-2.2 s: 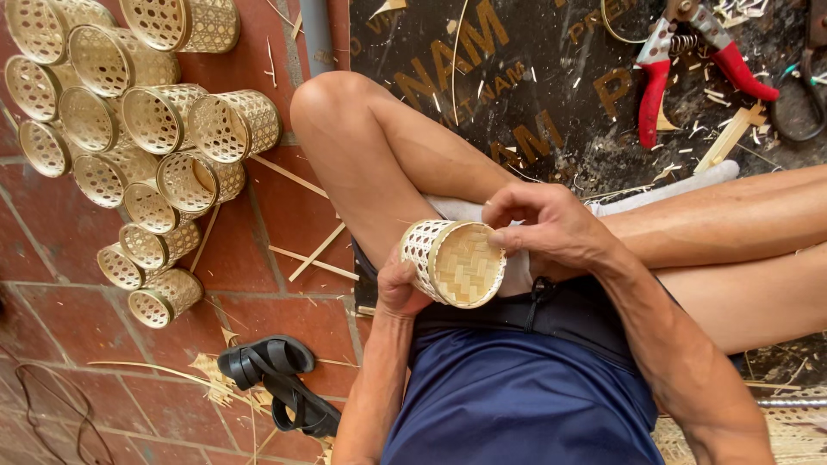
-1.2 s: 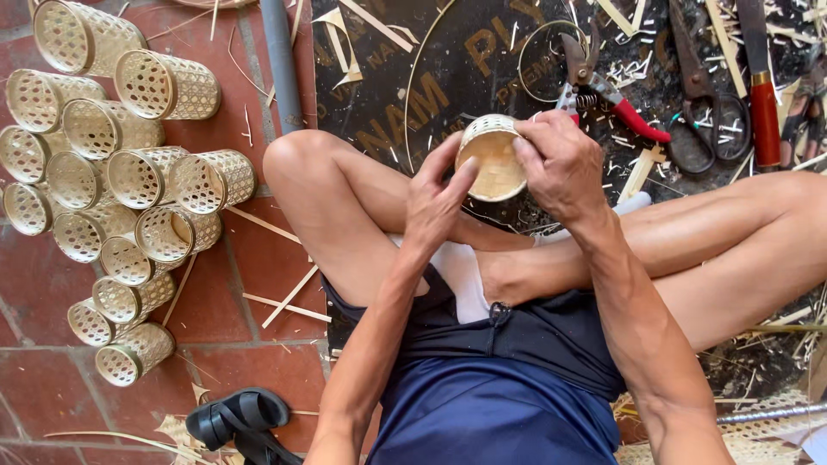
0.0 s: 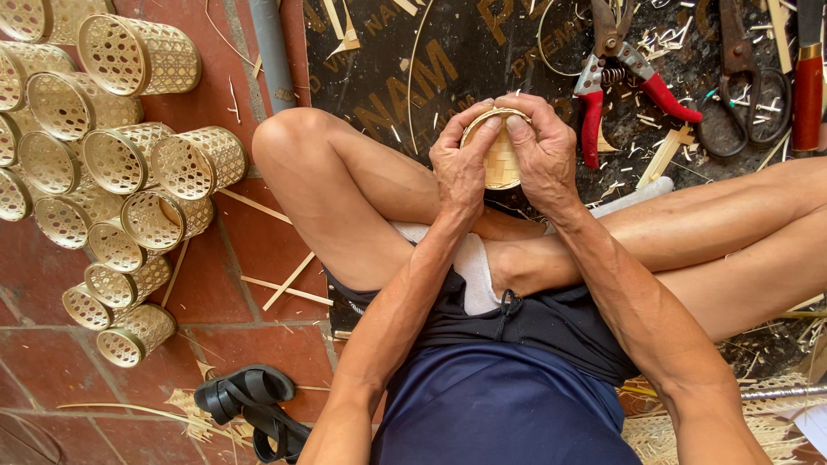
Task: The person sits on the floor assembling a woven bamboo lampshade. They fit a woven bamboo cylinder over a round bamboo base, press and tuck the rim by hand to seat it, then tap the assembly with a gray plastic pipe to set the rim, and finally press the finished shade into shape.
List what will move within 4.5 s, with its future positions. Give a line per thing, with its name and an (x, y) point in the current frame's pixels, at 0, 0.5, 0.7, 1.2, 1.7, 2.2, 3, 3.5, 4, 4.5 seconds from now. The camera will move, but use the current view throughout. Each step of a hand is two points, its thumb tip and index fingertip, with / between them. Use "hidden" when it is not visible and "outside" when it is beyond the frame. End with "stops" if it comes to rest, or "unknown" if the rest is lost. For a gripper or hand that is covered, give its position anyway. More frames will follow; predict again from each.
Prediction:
woven bamboo cylinder with round base: (499, 149) (559, 174) (588, 151) (541, 157) (544, 144) (553, 154) (558, 159) (562, 159) (572, 165) (531, 175)
left hand: (498, 117)/(493, 101) (522, 160)/(524, 130) (512, 136)/(508, 102) (504, 155)/(493, 136) (514, 165)/(517, 153) (522, 162)/(525, 149) (530, 156)/(526, 142) (536, 153)/(527, 139) (481, 153)/(491, 131) (509, 157)/(496, 135)
right hand: (513, 124)/(506, 110) (601, 154)/(598, 120) (588, 171)/(598, 154) (518, 218)/(516, 183) (533, 207)/(533, 193) (537, 205)/(533, 183) (538, 211)/(536, 180) (544, 213)/(536, 179) (541, 213)/(557, 199) (582, 163)/(569, 154)

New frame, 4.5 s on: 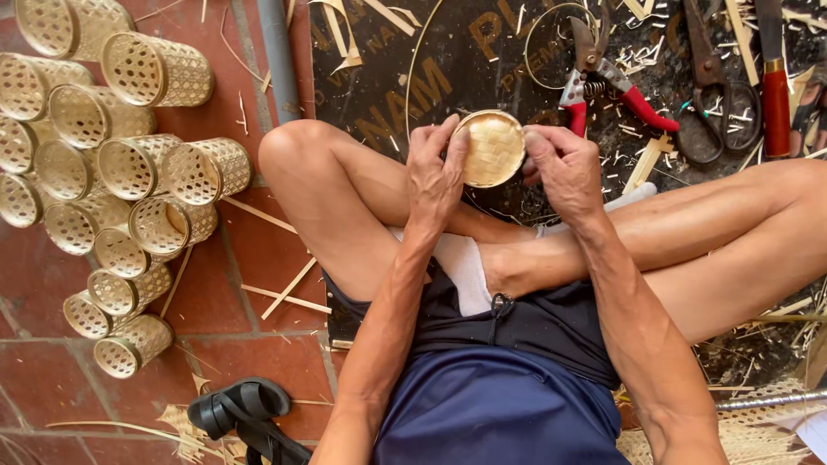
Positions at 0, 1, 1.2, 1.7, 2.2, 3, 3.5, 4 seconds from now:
woven bamboo cylinder with round base: (488, 149) (491, 145) (494, 137) (498, 142) (497, 136) (507, 141) (481, 158) (492, 151)
left hand: (465, 129)/(454, 111) (480, 141)/(458, 115) (477, 152)/(454, 119) (490, 162)/(459, 114) (488, 157)/(458, 109) (465, 187)/(453, 128) (453, 169)/(446, 122) (464, 169)/(454, 119)
right hand: (534, 135)/(525, 131) (512, 138)/(511, 118) (515, 157)/(523, 122) (504, 162)/(529, 110) (492, 158)/(529, 98) (531, 177)/(549, 145) (513, 157)/(517, 133) (523, 141)/(524, 127)

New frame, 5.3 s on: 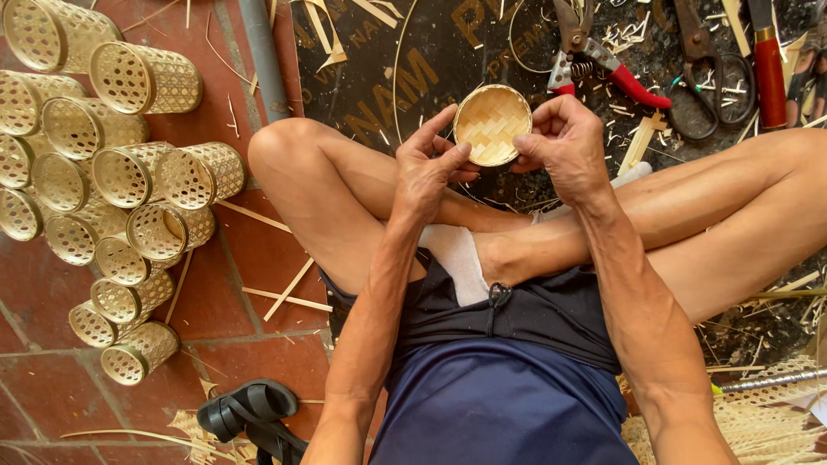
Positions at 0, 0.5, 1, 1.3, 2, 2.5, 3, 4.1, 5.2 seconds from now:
woven bamboo cylinder with round base: (492, 125) (497, 138) (494, 164) (487, 175) (488, 137) (491, 128) (490, 135) (494, 114) (494, 114)
thin curved bamboo strip: (395, 65) (395, 65) (395, 65) (395, 65) (395, 65) (395, 65) (395, 65) (472, 172) (515, 162)
left hand: (468, 146)/(455, 108) (485, 108)/(483, 92) (473, 145)/(467, 131) (468, 154)/(461, 149) (468, 144)/(456, 114) (470, 142)/(454, 112) (467, 152)/(441, 113) (462, 179)/(472, 162) (399, 153)/(411, 144)
right hand: (519, 137)/(530, 121) (510, 100)/(519, 95) (508, 134)/(509, 124) (499, 145)/(500, 138) (517, 130)/(522, 120) (512, 142)/(520, 100) (495, 154)/(516, 105) (568, 84)/(553, 71) (613, 101)/(600, 98)

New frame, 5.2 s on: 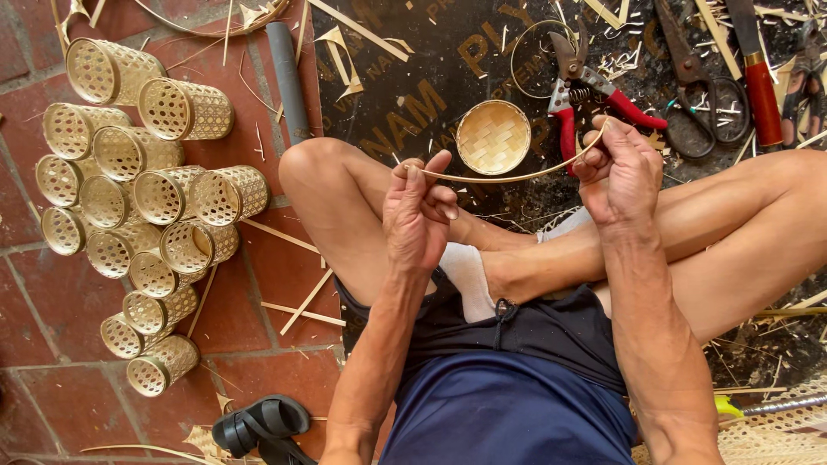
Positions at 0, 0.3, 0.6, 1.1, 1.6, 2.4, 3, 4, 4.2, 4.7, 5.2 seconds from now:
thin curved bamboo strip: (514, 178) (510, 179) (478, 159) (490, 222) (506, 186) (528, 219) (523, 209) (493, 105) stops
left hand: (409, 172)/(420, 164) (397, 169)/(409, 156) (447, 221)/(443, 208) (362, 243)/(360, 212) (456, 250)/(459, 232) (469, 224)/(476, 211) (452, 209)/(461, 208) (482, 188)/(490, 171) (482, 187)/(490, 172) (481, 184)/(489, 166) (477, 188)/(484, 169)
right hand: (612, 124)/(600, 121) (618, 115)/(607, 110) (570, 173)/(578, 159) (631, 152)/(593, 156) (567, 256)/(558, 241) (605, 156)/(577, 160) (587, 188)/(574, 178) (512, 188)/(514, 176) (511, 188)/(515, 176) (513, 178)/(514, 169) (489, 168)/(487, 149)

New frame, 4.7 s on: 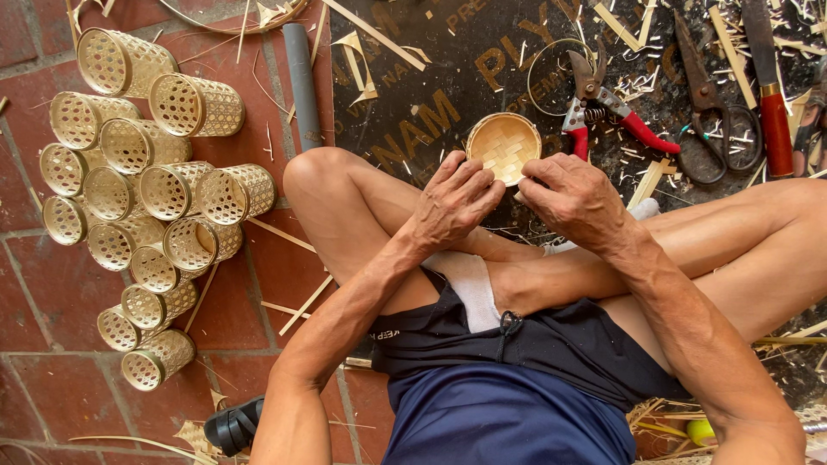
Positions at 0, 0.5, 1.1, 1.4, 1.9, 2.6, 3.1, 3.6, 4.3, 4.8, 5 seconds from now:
left hand: (491, 197)/(500, 180) (486, 200)/(495, 182) (490, 201)/(498, 186) (486, 203)/(496, 188) (497, 188)/(502, 175) (489, 185)/(487, 181) (492, 177)/(485, 180) (494, 171)/(484, 178) (493, 177)/(492, 169) stops
right hand: (523, 193)/(525, 184) (501, 182)/(499, 163) (509, 187)/(517, 179) (513, 184)/(519, 183) (511, 189)/(528, 186) (505, 183)/(521, 180) (515, 169)/(513, 164) (513, 167)/(514, 162) (511, 169)/(510, 163) (512, 183)/(510, 171) (524, 183)/(510, 172)

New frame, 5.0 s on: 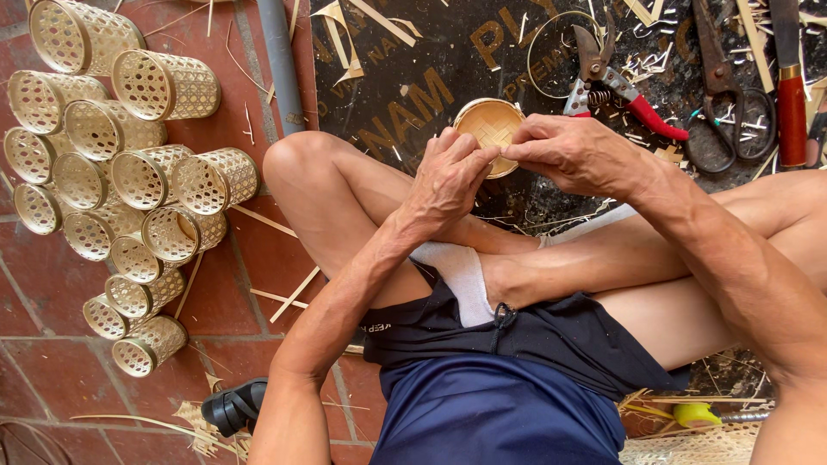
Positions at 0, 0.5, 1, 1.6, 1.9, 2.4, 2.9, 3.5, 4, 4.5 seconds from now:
left hand: (488, 167)/(497, 150) (499, 159)/(493, 154) (487, 159)/(486, 151) (488, 161)/(486, 154) (495, 162)/(492, 154) (484, 176)/(495, 157) (484, 185)/(492, 167) (488, 175)/(490, 160) (484, 180)/(493, 164) (480, 184)/(492, 167)
right hand: (522, 169)/(508, 157) (533, 160)/(518, 148) (521, 159)/(517, 147) (501, 168)/(499, 155) (507, 161)/(505, 152) (505, 166)/(504, 157) (508, 173)/(507, 164) (509, 175)/(508, 161) (511, 173)/(514, 171) (507, 175)/(510, 173)

